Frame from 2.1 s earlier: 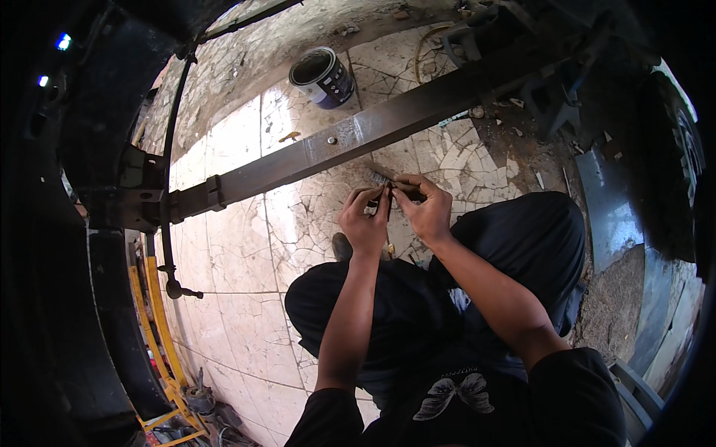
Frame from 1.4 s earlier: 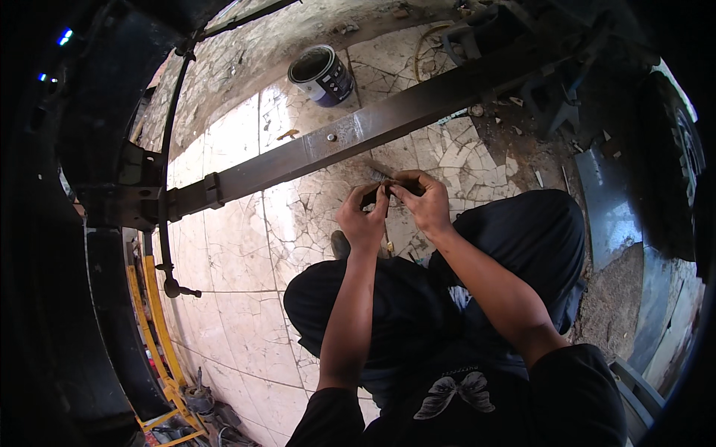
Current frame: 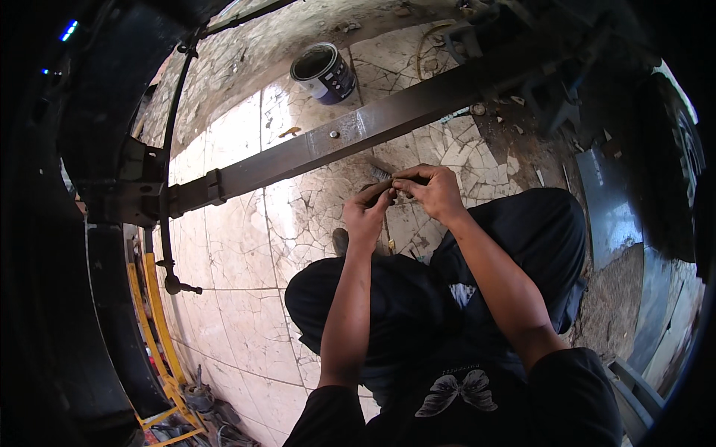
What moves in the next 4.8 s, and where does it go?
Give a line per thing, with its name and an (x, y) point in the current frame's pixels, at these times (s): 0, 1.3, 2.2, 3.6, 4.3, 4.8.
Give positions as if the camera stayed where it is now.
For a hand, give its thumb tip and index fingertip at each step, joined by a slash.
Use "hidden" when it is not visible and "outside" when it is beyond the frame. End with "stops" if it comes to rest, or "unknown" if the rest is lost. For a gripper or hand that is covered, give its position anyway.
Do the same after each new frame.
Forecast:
small piece of reddish-brown sandpaper: (393, 190) (391, 191) (376, 200) (389, 194) (386, 189) (398, 179)
left hand: (389, 194)/(390, 184) (385, 201)/(382, 189) (374, 194)/(372, 188) (385, 197)/(378, 178) (383, 188)/(382, 179) (392, 192)/(387, 185)
right hand: (395, 184)/(396, 177) (395, 187)/(396, 183) (385, 207)/(388, 200) (392, 193)/(393, 181) (389, 194)/(393, 180) (402, 181)/(405, 158)

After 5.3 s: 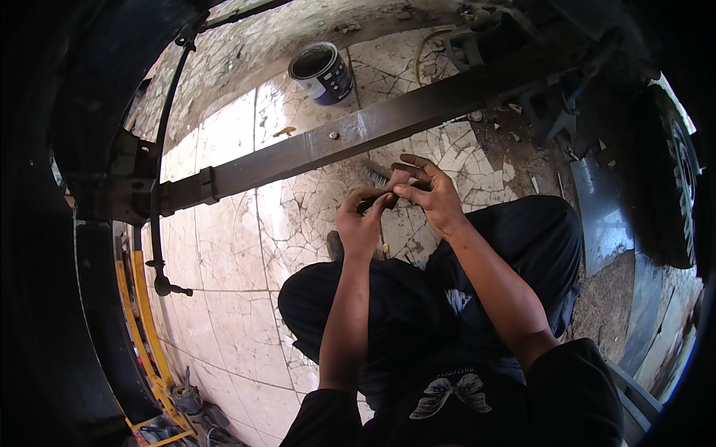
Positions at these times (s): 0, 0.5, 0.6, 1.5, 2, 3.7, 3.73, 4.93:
small piece of reddish-brown sandpaper: (397, 182) (390, 185) (389, 188) (389, 188) (388, 188) (378, 188) (379, 188) (376, 193)
left hand: (389, 197)/(384, 192) (383, 193)/(376, 189) (381, 192)/(374, 187) (385, 196)/(387, 187) (381, 195)/(381, 186) (376, 199)/(369, 192) (376, 199)/(369, 192) (376, 194)/(376, 181)
right hand: (398, 187)/(402, 162) (398, 186)/(397, 177) (397, 187)/(396, 178) (391, 193)/(388, 177) (394, 187)/(393, 181) (388, 197)/(392, 186) (389, 196)/(391, 185) (383, 204)/(379, 199)

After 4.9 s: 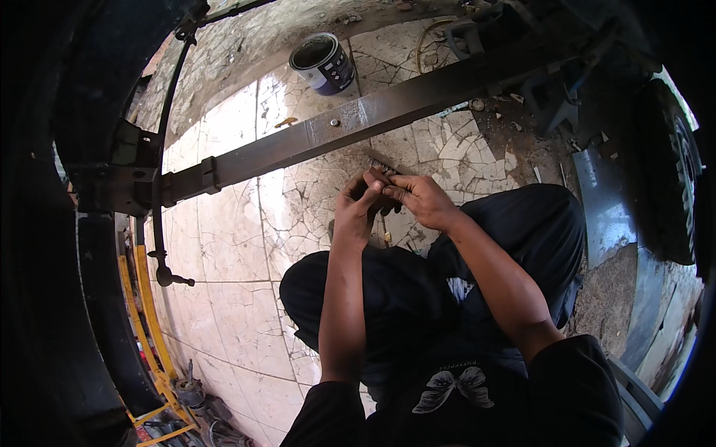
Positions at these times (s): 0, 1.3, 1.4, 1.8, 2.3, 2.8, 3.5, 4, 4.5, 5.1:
small piece of reddish-brown sandpaper: (377, 181) (385, 186) (386, 187) (389, 185) (384, 183) (386, 184) (386, 193) (401, 204) (400, 210) (407, 185)
left hand: (377, 182)/(378, 169) (377, 186)/(377, 177) (379, 188)/(378, 177) (386, 188)/(379, 174) (379, 185)/(371, 170) (383, 188)/(370, 169) (370, 194)/(371, 176) (381, 214)/(388, 194) (394, 214)/(394, 197) (395, 177)/(397, 174)
right hand: (384, 191)/(381, 187) (395, 194)/(395, 188) (395, 195)/(394, 189) (396, 191)/(398, 182) (393, 190)/(392, 181) (394, 190)/(395, 176) (400, 193)/(391, 189) (404, 212)/(395, 191) (406, 223)/(389, 201) (408, 196)/(418, 186)

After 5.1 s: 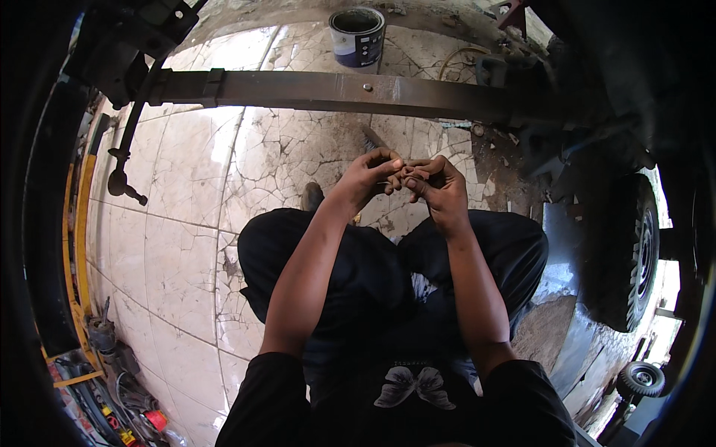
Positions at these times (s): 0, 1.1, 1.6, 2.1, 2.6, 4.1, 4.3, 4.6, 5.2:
small piece of reddish-brown sandpaper: (406, 171) (431, 88) (430, 86) (441, 100) (443, 101) (433, 84) (438, 94) (439, 90) (428, 86)
left hand: (398, 161)/(397, 159) (399, 142)/(394, 151) (388, 134)/(384, 141) (385, 105)/(376, 96) (383, 117)/(361, 68) stops
right hand: (407, 181)/(418, 175) (433, 88)/(430, 81) (435, 90)/(428, 83) (444, 98)/(437, 91) (446, 98)/(438, 91) (439, 85)/(432, 76) (445, 94)/(437, 85) (449, 90)/(439, 82) (436, 87)/(423, 75)

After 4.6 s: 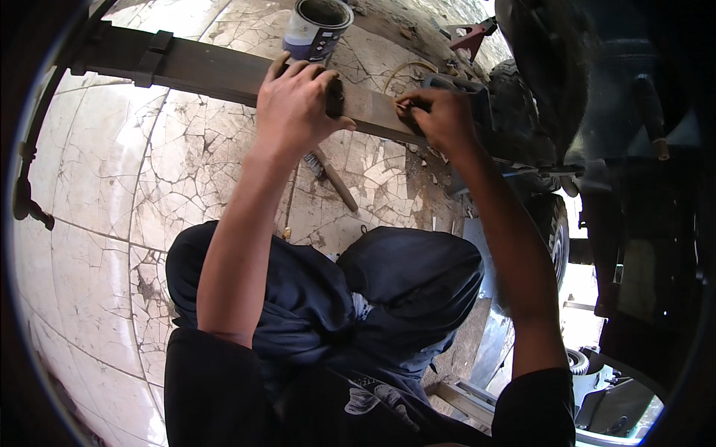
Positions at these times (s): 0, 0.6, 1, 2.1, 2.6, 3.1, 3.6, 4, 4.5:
small piece of reddish-brown sandpaper: (402, 110) (392, 103) (384, 98) (381, 98) (378, 96) (374, 109) (396, 124) (395, 114) (407, 122)
right hand: (412, 111)/(403, 100) (401, 106)/(390, 90) (392, 99)/(385, 91) (387, 102)/(383, 92) (384, 100)/(376, 87) (383, 108)/(377, 97) (395, 120)/(395, 112) (394, 114)/(398, 106) (404, 123)/(405, 113)

